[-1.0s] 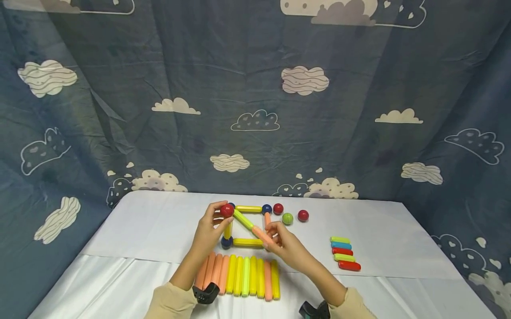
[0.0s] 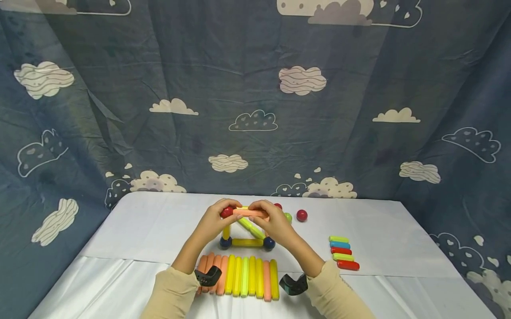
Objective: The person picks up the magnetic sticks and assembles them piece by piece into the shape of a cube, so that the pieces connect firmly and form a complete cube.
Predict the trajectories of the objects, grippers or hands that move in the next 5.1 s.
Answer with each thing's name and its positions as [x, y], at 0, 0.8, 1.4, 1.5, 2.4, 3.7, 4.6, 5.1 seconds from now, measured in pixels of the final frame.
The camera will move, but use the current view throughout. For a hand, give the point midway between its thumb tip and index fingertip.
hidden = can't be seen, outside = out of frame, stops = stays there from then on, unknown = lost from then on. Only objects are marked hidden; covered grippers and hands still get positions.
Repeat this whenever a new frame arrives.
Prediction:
green magnetic ball: [288, 217] [285, 217] [277, 211] [274, 211] stops
long yellow magnetic stick: [274, 279] [274, 279] [274, 279] [274, 279] [274, 279] [273, 232] [270, 229] [271, 226]
left hand: [248, 209] [246, 209] [246, 208] [246, 208] [247, 210] [247, 210] [242, 206] [235, 207]
right hand: [257, 213] [289, 216] [283, 209] [282, 209] [289, 228] [279, 227] [278, 214] [285, 217]

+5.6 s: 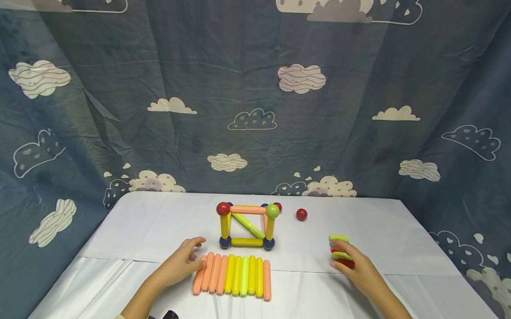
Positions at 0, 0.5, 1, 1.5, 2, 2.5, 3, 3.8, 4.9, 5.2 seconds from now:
long pink magnetic stick: [200, 276] [198, 276] [205, 243] [224, 236] [244, 234] [239, 234] [243, 239] [244, 232] [243, 225] [244, 225]
short red magnetic stick: [347, 263] [344, 265] [303, 257] [262, 241] [261, 239] stops
left hand: [216, 249] [214, 262] [211, 232] [229, 231] [248, 230] [250, 226] [256, 234] [236, 203] [240, 212] [240, 210]
right hand: [335, 249] [346, 264] [305, 257] [267, 241] [265, 238] [264, 239] [264, 240] [257, 235] [275, 205] [277, 210]

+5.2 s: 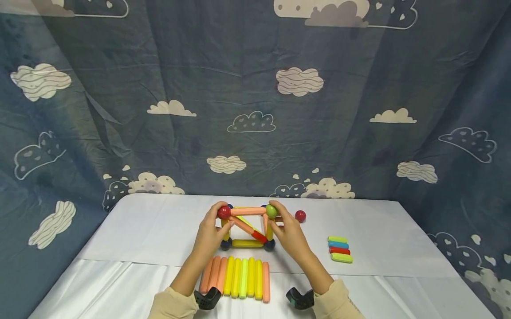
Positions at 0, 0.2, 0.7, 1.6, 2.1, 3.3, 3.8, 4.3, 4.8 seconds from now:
magnetic stick cube frame: [248, 228] [249, 226] [248, 221] [255, 222] stops
long pink magnetic stick: [248, 211] [248, 210] [245, 204] [238, 197] [237, 194] stops
green magnetic ball: [271, 211] [271, 212] [264, 214] [258, 214] [250, 213] [240, 210] stops
long yellow magnetic stick: [269, 229] [270, 230] [262, 232] [254, 232] [248, 234] [238, 234] stops
long pink magnetic stick: [243, 226] [242, 223] [239, 214] hidden hidden hidden hidden hidden hidden
short red magnetic stick: [259, 237] [259, 237] [251, 234] [246, 236] [241, 223] hidden hidden hidden hidden
long pink magnetic stick: [266, 282] [266, 282] [266, 282] [266, 282] [266, 282] [267, 285] [272, 261] [266, 215] [264, 213]
left hand: [239, 211] [239, 208] [237, 195] [260, 203] [262, 212] [251, 209] [251, 209] [251, 209] [258, 209]
right hand: [276, 211] [276, 212] [269, 215] [282, 217] [284, 229] [274, 278] [281, 261] [275, 218] [274, 214]

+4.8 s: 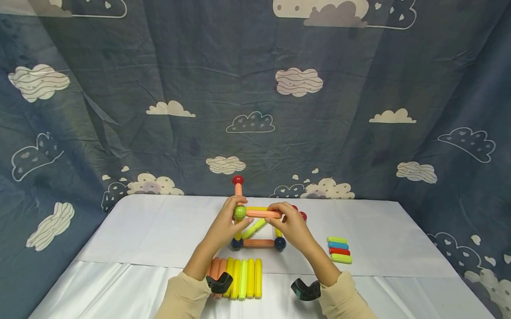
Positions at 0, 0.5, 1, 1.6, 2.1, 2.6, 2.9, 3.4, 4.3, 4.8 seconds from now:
red magnetic ball: [303, 216] [302, 217] [301, 218] [291, 213] [288, 212] stops
long yellow magnetic stick: [258, 278] [258, 278] [258, 278] [258, 278] [258, 278] [258, 278] [258, 278] [261, 276] [283, 230] [283, 230]
right hand: [273, 214] [285, 215] [303, 218] [297, 212] [293, 211] [289, 243] [271, 262] [264, 265] [289, 224] [292, 216]

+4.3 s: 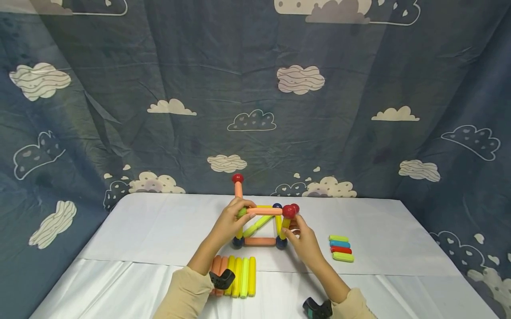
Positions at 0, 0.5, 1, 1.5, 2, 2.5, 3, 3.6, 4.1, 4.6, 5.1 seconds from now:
long pink magnetic stick: hidden hidden [207, 273] [207, 273] [206, 271] [209, 236] [235, 238] [260, 235] [262, 234] [257, 226] [257, 225]
short green magnetic stick: [343, 257] [343, 257] [343, 257] [343, 257] [338, 258] [303, 250] [275, 239] [276, 239] [277, 239] [274, 233] [273, 233]
left hand: [263, 210] [255, 202] [246, 207] [224, 251] [219, 255] [215, 228] [239, 234] [264, 233] [261, 227] [254, 214] [253, 212]
right hand: [290, 223] [294, 215] [303, 219] [335, 247] [337, 255] [305, 248] [279, 241] [277, 239] [274, 236] [270, 230] [270, 229]

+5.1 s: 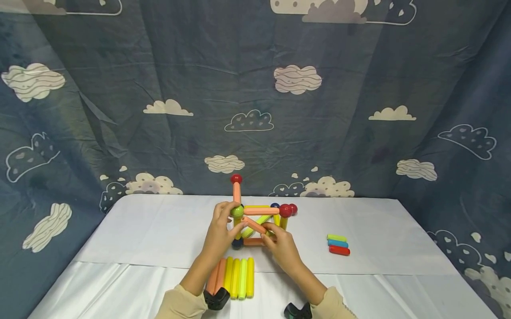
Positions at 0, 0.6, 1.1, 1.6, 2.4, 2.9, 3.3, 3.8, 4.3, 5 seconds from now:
long pink magnetic stick: [236, 193] [236, 193] [237, 193] [244, 185] [254, 181] [255, 180] stops
green magnetic ball: [237, 212] [238, 213] [238, 213] [237, 201] [237, 188] [236, 187] [237, 178] stops
long yellow magnetic stick: [237, 224] [237, 224] [238, 225] [237, 214] [239, 207] [237, 204] hidden hidden hidden hidden
long pink magnetic stick: hidden hidden hidden [247, 191] [258, 189] [259, 189] stops
long pink magnetic stick: [261, 211] [261, 211] [262, 211] [258, 205] [250, 202] [245, 197] [239, 190] stops
red magnetic ball: [285, 211] [285, 211] [285, 209] [280, 212] [266, 216] [261, 215] [242, 211] [238, 211] stops
long yellow magnetic stick: [283, 224] [283, 224] [284, 228] [279, 230] [264, 234] [258, 238] [240, 233] stops
long pink magnetic stick: [255, 226] [256, 225] [255, 224] [251, 217] [245, 212] [241, 204] hidden hidden hidden hidden
short green magnetic stick: [271, 234] [272, 235] [273, 236] [267, 234] [255, 233] hidden hidden hidden hidden hidden
long yellow magnetic stick: [250, 277] [250, 277] [250, 277] [250, 277] [250, 277] [250, 277] [250, 277] [250, 277] [250, 282] [265, 220]
left hand: [251, 213] [251, 213] [252, 212] [249, 201] [246, 190] [273, 214] [255, 209] [250, 209] stops
right hand: [268, 230] [272, 225] [289, 210] [285, 213] [284, 212] [294, 229] [284, 237] [268, 245] [254, 271] [270, 219]

